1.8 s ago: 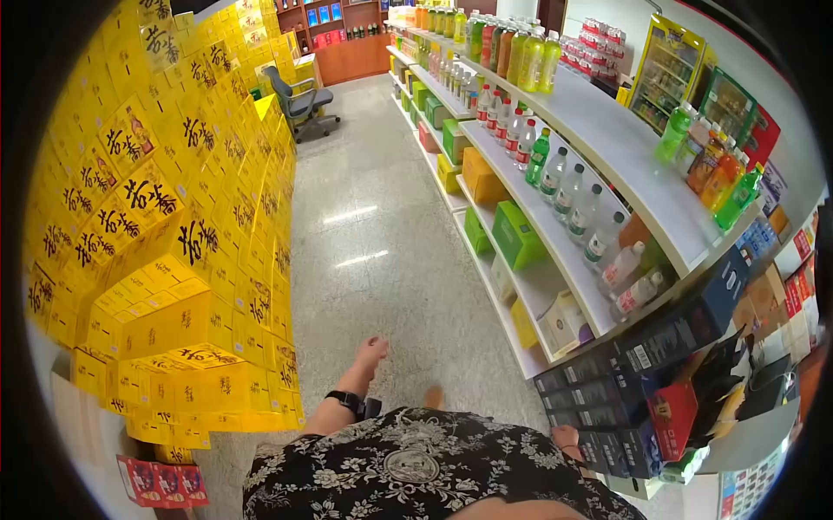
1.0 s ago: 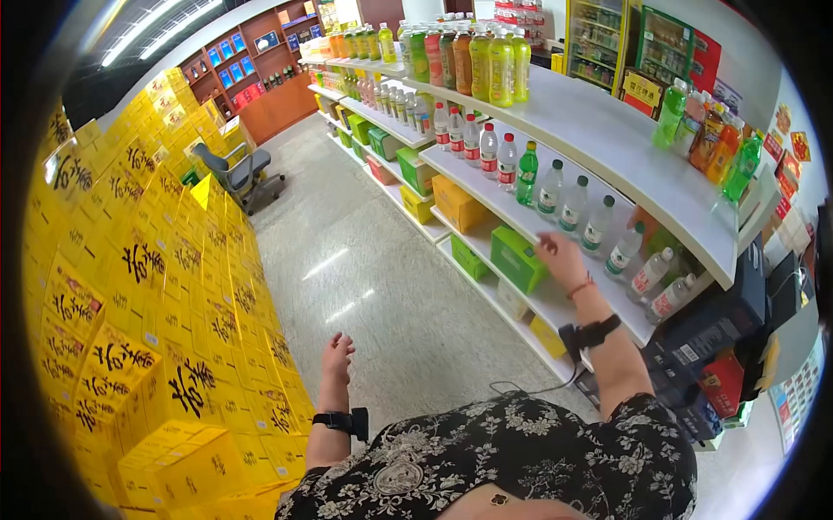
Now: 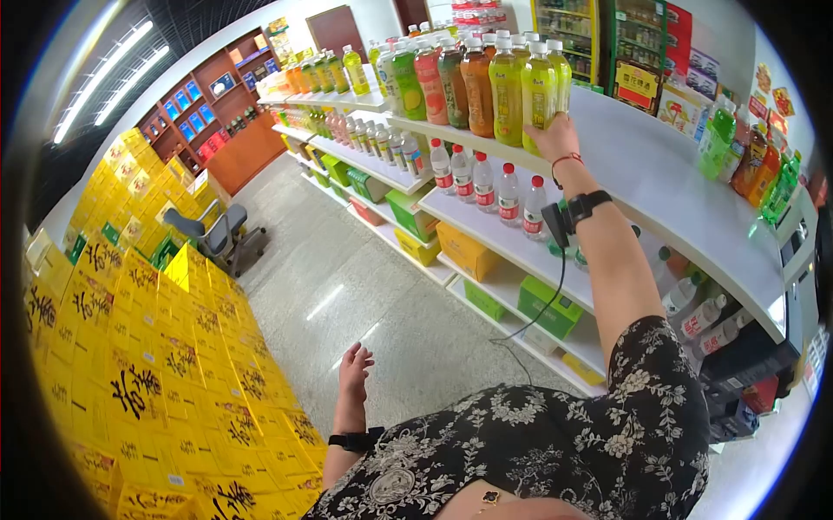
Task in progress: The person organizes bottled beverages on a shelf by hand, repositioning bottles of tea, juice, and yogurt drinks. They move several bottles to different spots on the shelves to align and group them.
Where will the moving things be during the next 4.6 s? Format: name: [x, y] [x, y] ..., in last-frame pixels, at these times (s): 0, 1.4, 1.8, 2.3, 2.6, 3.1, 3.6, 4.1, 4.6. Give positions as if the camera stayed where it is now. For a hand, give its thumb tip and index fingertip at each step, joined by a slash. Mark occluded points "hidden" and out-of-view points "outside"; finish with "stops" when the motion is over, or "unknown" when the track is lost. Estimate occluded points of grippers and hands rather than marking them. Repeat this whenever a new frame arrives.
yellow-green tea bottle: [538, 96] [803, 270] stops
yellow-green tea bottle: [560, 81] [560, 81] [560, 81] [560, 81] [549, 89] [593, 106] [752, 206] [785, 235] [787, 238]
left hand: [363, 349]/[360, 344] [610, 267]/[606, 248] [632, 243]/[619, 222] [583, 130]/[547, 106] [571, 122]/[538, 110] [609, 139]/[580, 128] [753, 241]/[743, 220] [781, 275]/[768, 241] [781, 275]/[775, 243]
right hand: [527, 127]/[553, 120] [785, 286]/[795, 285] [783, 292]/[788, 283] [782, 294]/[788, 282] [783, 297]/[789, 285] [782, 296]/[788, 284] [780, 294]/[786, 279] stops

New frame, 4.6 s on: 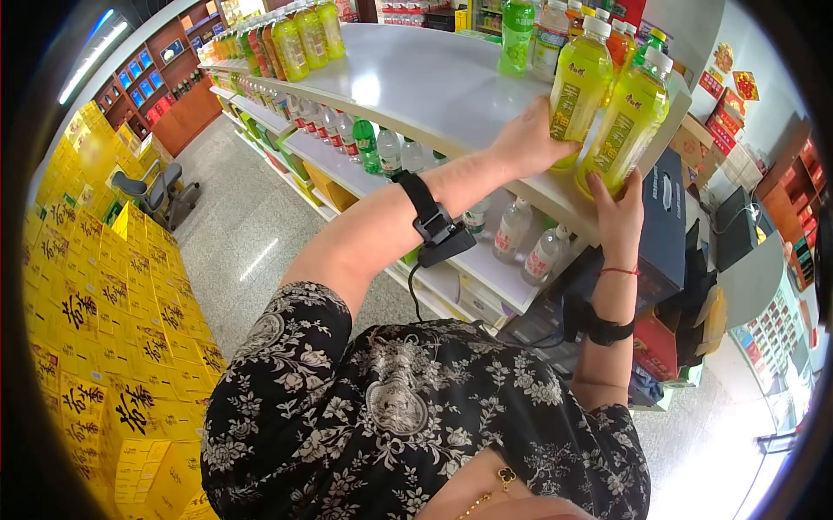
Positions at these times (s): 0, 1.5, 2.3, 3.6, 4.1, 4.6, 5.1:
yellow-green tea bottle: [626, 127] [657, 168] [646, 147] [632, 133] stops
yellow-green tea bottle: [289, 48] [291, 46] [406, 41] [515, 74] stops
left hand: [578, 145]/[562, 107] [305, 44]/[278, 50] [420, 61]/[413, 56] [518, 105]/[523, 82] [534, 114]/[527, 90] [517, 119]/[516, 82] [519, 117]/[525, 85]
right hand: [591, 175]/[620, 161] [624, 203]/[645, 191] [608, 188]/[627, 170] [596, 178]/[620, 161] stops

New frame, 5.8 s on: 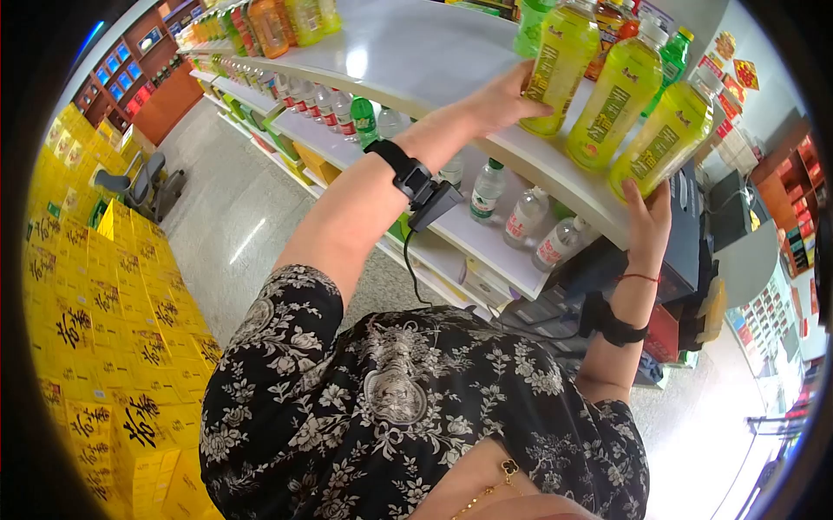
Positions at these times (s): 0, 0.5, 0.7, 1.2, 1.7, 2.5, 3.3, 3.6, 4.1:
yellow-green tea bottle: [666, 136] [664, 139] [665, 139] [664, 145] [677, 156] [679, 154] [667, 132] stops
yellow-green tea bottle: [305, 18] [305, 18] [305, 18] [305, 18] [298, 4] [314, 11] [468, 33] [485, 37] [489, 38]
left hand: [551, 110]/[560, 74] [554, 111]/[565, 80] [554, 112]/[566, 80] [496, 93]/[486, 43] [309, 12]/[289, 10] [326, 23]/[303, 27] [484, 63]/[455, 43] [503, 68]/[475, 47] [505, 73]/[480, 48]
right hand: [626, 178]/[643, 161] [628, 179]/[643, 164] [627, 178]/[644, 163] [636, 187]/[650, 173] [651, 200]/[668, 190] [647, 202]/[663, 188] [628, 177]/[643, 164] stops

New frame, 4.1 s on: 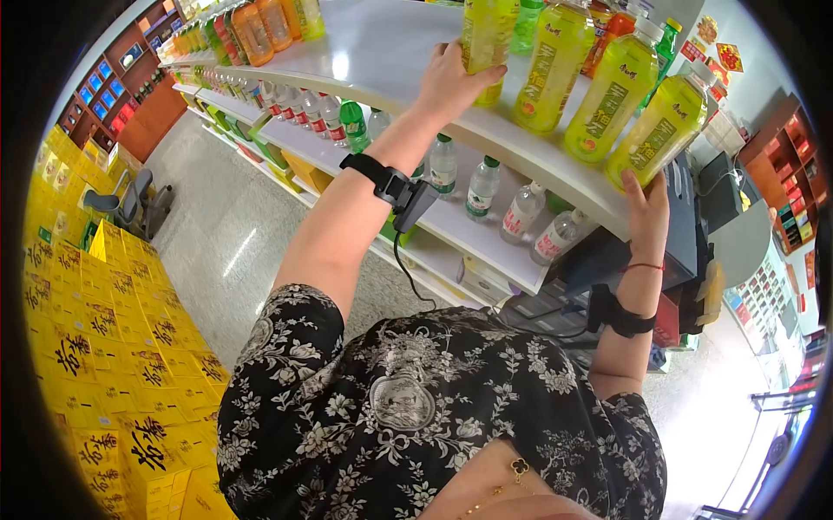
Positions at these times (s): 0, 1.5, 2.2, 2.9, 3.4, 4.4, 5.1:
yellow-green tea bottle: [487, 40] [511, 37] [505, 31] [498, 41] stops
yellow-green tea bottle: [308, 17] [308, 17] [308, 17] [308, 17] [313, 4] [408, 22] [450, 27]
left hand: [505, 75]/[478, 50] [514, 84]/[494, 59] [509, 81]/[483, 50] [320, 18]/[299, 14] [324, 14]/[308, 12] [422, 37]/[417, 36] [456, 58]/[442, 37]
right hand: [626, 169]/[639, 157] [509, 124]/[513, 123] [506, 126]/[509, 120] [502, 129]/[503, 122] [523, 128]/[528, 127] [504, 129]/[510, 124] [500, 131]/[504, 129]

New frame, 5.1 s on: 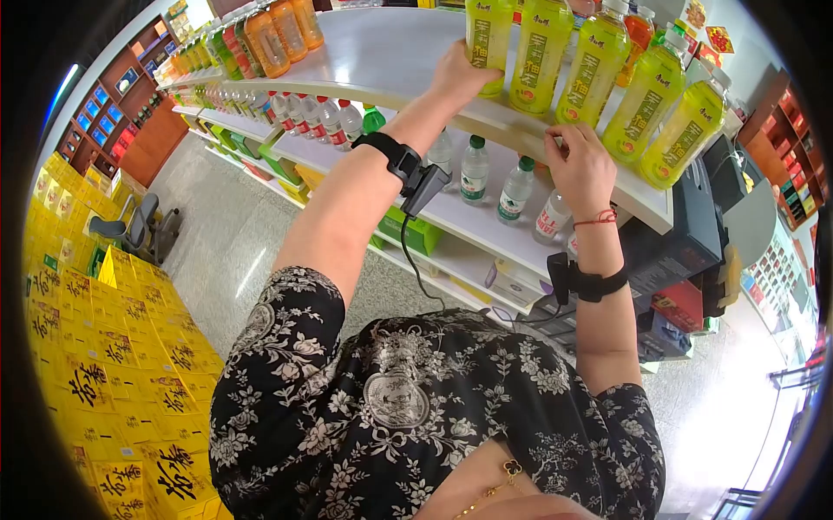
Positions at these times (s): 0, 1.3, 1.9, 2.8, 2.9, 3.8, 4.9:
orange tea bottle: [267, 42] [267, 42] [267, 42] [276, 38] [274, 37] [394, 26] [447, 25]
orange tea bottle: [289, 30] [289, 30] [289, 30] [289, 30] [289, 30] [287, 18] [320, 19]
left hand: [496, 67]/[477, 46] [499, 78]/[479, 54] [503, 82]/[478, 52] [271, 65]/[271, 53] [265, 67]/[267, 53] [299, 29]/[275, 21] [317, 39]/[297, 35]
right hand: [551, 138]/[554, 137] [548, 137]/[552, 133] [556, 133]/[559, 128] [274, 62]/[294, 40] [271, 61]/[292, 44] [371, 50]/[405, 43] [413, 67]/[451, 76]

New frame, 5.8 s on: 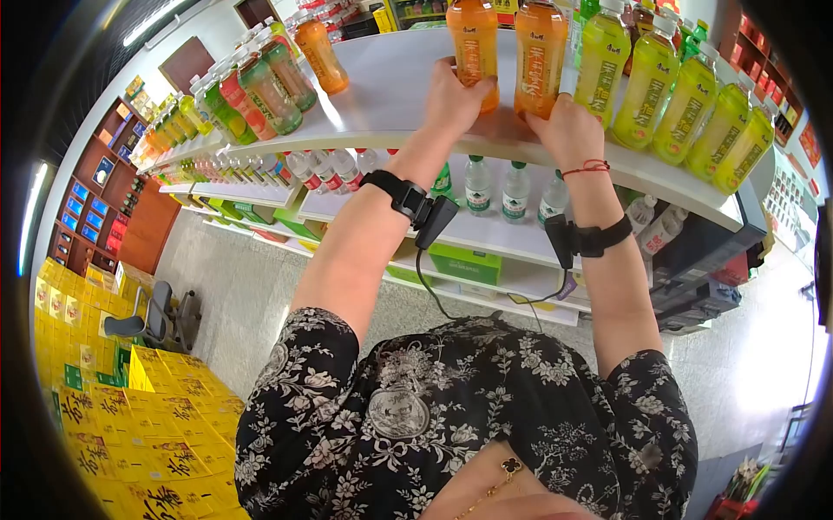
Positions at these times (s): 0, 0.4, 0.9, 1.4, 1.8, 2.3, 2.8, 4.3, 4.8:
orange tea bottle: [474, 51] [481, 56] [486, 53] [489, 53] [491, 53] [491, 52] [492, 52] stops
orange tea bottle: [321, 55] [321, 55] [321, 55] [321, 55] [321, 55] [321, 55] [321, 55] [321, 55] [310, 42]
left hand: [493, 80]/[456, 63] [495, 98]/[477, 79] [498, 100]/[472, 75] [501, 102]/[472, 75] [503, 104]/[471, 75] [505, 105]/[472, 76] [501, 105]/[469, 73] [502, 108]/[481, 79] [335, 55]/[309, 54]
right hand: [526, 114]/[557, 115] [528, 117]/[558, 117] [533, 115]/[560, 116] [532, 116]/[561, 118] [566, 132]/[579, 132] [543, 123]/[568, 109] [532, 112]/[564, 114] [545, 107]/[566, 86] [557, 111]/[561, 103]

